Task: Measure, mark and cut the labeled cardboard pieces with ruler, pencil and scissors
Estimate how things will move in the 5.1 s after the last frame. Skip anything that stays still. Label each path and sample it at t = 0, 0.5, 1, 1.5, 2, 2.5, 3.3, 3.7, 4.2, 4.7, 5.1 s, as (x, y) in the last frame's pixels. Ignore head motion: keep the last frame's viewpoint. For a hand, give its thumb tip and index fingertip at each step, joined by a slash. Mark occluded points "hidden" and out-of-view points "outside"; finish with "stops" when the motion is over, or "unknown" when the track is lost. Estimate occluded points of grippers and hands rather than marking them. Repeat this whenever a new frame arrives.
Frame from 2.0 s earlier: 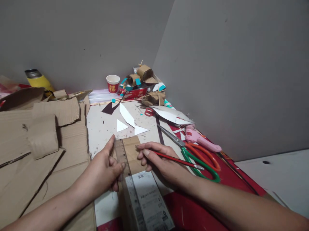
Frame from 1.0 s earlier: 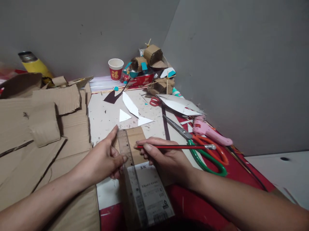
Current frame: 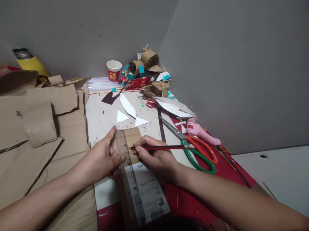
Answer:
clear plastic ruler: (128, 172) (128, 172) (128, 172) (125, 172) (115, 173) (114, 171) (109, 171) stops
red pencil: (161, 148) (161, 149) (160, 148) (166, 143) (167, 144) (166, 145) (166, 145) (166, 145) (175, 142) (153, 138) (151, 143)
left hand: (125, 157)/(113, 129) (125, 157)/(112, 129) (125, 156)/(112, 128) (124, 156)/(112, 128) (114, 155)/(100, 129) (113, 156)/(101, 129) (111, 154)/(101, 130) stops
right hand: (137, 147)/(137, 153) (137, 148)/(138, 154) (136, 147)/(139, 155) (137, 144)/(141, 146) (137, 145)/(141, 144) (137, 146)/(140, 145) (137, 146)/(140, 145) (136, 145)/(140, 145) (138, 143)/(141, 144) (127, 140)/(129, 141) (124, 146)/(126, 145)

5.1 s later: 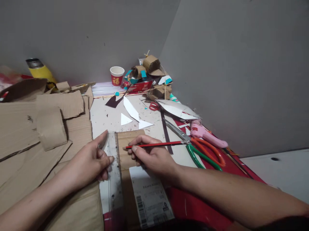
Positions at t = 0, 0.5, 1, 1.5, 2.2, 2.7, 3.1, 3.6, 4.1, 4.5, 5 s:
clear plastic ruler: (114, 175) (114, 174) (114, 174) (114, 174) (114, 174) (114, 176) (138, 173) (141, 175) (142, 173) stops
red pencil: (156, 145) (151, 147) (150, 152) (149, 151) (150, 151) (191, 142) (183, 147) (186, 140) (183, 141) (181, 145) (179, 148)
cardboard piece with white shipping label: (141, 176) (141, 176) (141, 176) (141, 176) (141, 176) (141, 176) (135, 180) (133, 176) stops
left hand: (115, 156)/(105, 133) (114, 156)/(106, 133) (113, 157)/(106, 133) (113, 157)/(105, 133) (113, 157)/(106, 133) (113, 157)/(104, 133) (133, 154)/(119, 127) (139, 153)/(119, 130) (138, 155)/(120, 129) stops
right hand: (129, 149)/(130, 147) (128, 150)/(128, 151) (127, 152)/(126, 155) (127, 152)/(125, 155) (129, 152)/(127, 155) (157, 142)/(155, 145) (158, 149)/(156, 152) (162, 140)/(158, 142) (157, 140)/(155, 142) (153, 144)/(153, 145) (153, 149)/(151, 150)

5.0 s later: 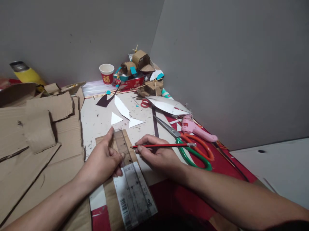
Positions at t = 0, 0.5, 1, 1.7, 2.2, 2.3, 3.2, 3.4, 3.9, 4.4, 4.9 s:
clear plastic ruler: (129, 170) (129, 171) (129, 171) (129, 170) (130, 171) (130, 171) (129, 171) (122, 155) (117, 146) (118, 165) (119, 162)
red pencil: (163, 146) (163, 148) (163, 147) (161, 147) (159, 147) (159, 148) (165, 147) (176, 158) (157, 187) (164, 178) (159, 164)
left hand: (125, 154)/(111, 129) (124, 154)/(110, 130) (124, 155)/(111, 130) (125, 154)/(111, 130) (124, 154)/(111, 130) (124, 154)/(111, 130) (125, 154)/(110, 130) (114, 140)/(93, 119) (115, 141)/(85, 110) (114, 208)/(128, 188) (113, 187)/(120, 171)
right hand: (139, 148)/(138, 149) (138, 149)/(137, 152) (138, 147)/(137, 150) (137, 147)/(135, 150) (137, 147)/(135, 151) (136, 148)/(136, 152) (138, 146)/(136, 147) (144, 142)/(137, 140) (131, 181)/(127, 152) (153, 164)/(136, 159) (149, 154)/(133, 150)

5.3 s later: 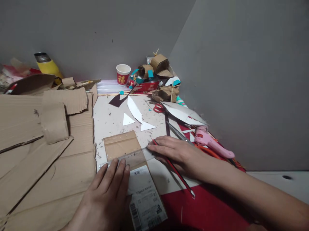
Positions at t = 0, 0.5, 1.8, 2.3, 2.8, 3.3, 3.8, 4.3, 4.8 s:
clear plastic ruler: (129, 160) (130, 158) (130, 158) (130, 157) (131, 158) (138, 153) (135, 172) (133, 172) (128, 174)
red pencil: (172, 166) (174, 165) (177, 165) (176, 165) (176, 165) (181, 176) (169, 191) (169, 185) (166, 184)
left hand: (127, 189)/(131, 169) (126, 191)/(128, 172) (128, 190)/(129, 171) (126, 191)/(130, 172) (130, 190)/(130, 172) (122, 186)/(127, 164) (118, 184)/(130, 161) (122, 187)/(131, 166) (128, 196)/(134, 171)
right hand: (160, 156)/(147, 148) (162, 152)/(148, 148) (163, 153)/(149, 149) (164, 151)/(150, 149) (163, 152)/(150, 148) (167, 168)/(153, 155) (161, 193)/(144, 178) (158, 177)/(139, 166) (156, 181)/(139, 168)

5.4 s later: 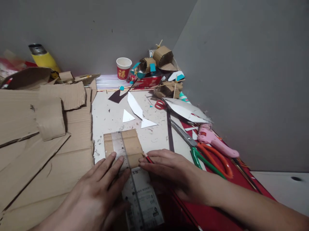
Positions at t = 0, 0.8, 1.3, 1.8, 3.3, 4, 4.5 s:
clear plastic ruler: (125, 175) (123, 176) (124, 176) (124, 178) (123, 177) (123, 177) (133, 180)
red pencil: (167, 186) (165, 186) (168, 187) (172, 191) (168, 148) (174, 133) (169, 137)
left hand: (122, 197)/(131, 171) (118, 195)/(128, 173) (117, 197)/(129, 172) (121, 201)/(126, 169) (121, 200)/(124, 171) (119, 197)/(126, 170) (129, 216)/(137, 183)
right hand: (155, 180)/(140, 167) (157, 177)/(140, 169) (155, 179)/(139, 170) (154, 178)/(139, 168) (138, 149)/(136, 150) (149, 124)/(142, 124) (143, 130)/(139, 125)

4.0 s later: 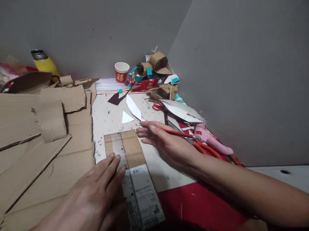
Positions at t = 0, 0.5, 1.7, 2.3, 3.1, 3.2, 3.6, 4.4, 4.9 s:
clear plastic ruler: (124, 176) (134, 180) (124, 173) (125, 174) stops
red pencil: (171, 132) (167, 135) (166, 137) (167, 137) (171, 137) (174, 136) (169, 134) (157, 142) (157, 144)
left hand: (120, 196)/(127, 169) (131, 216)/(137, 182) (121, 199)/(124, 158) (120, 193)/(122, 154) (122, 194)/(124, 157) (122, 194)/(124, 156) (122, 193)/(123, 156) (123, 197)/(127, 164) (124, 198)/(127, 163)
right hand: (148, 124)/(141, 125) (143, 130)/(138, 126) (142, 133)/(137, 127) (142, 134)/(137, 127) (145, 128)/(142, 122) (146, 127)/(142, 123) (143, 140)/(136, 141) (132, 151)/(133, 151) (133, 152)/(133, 154)

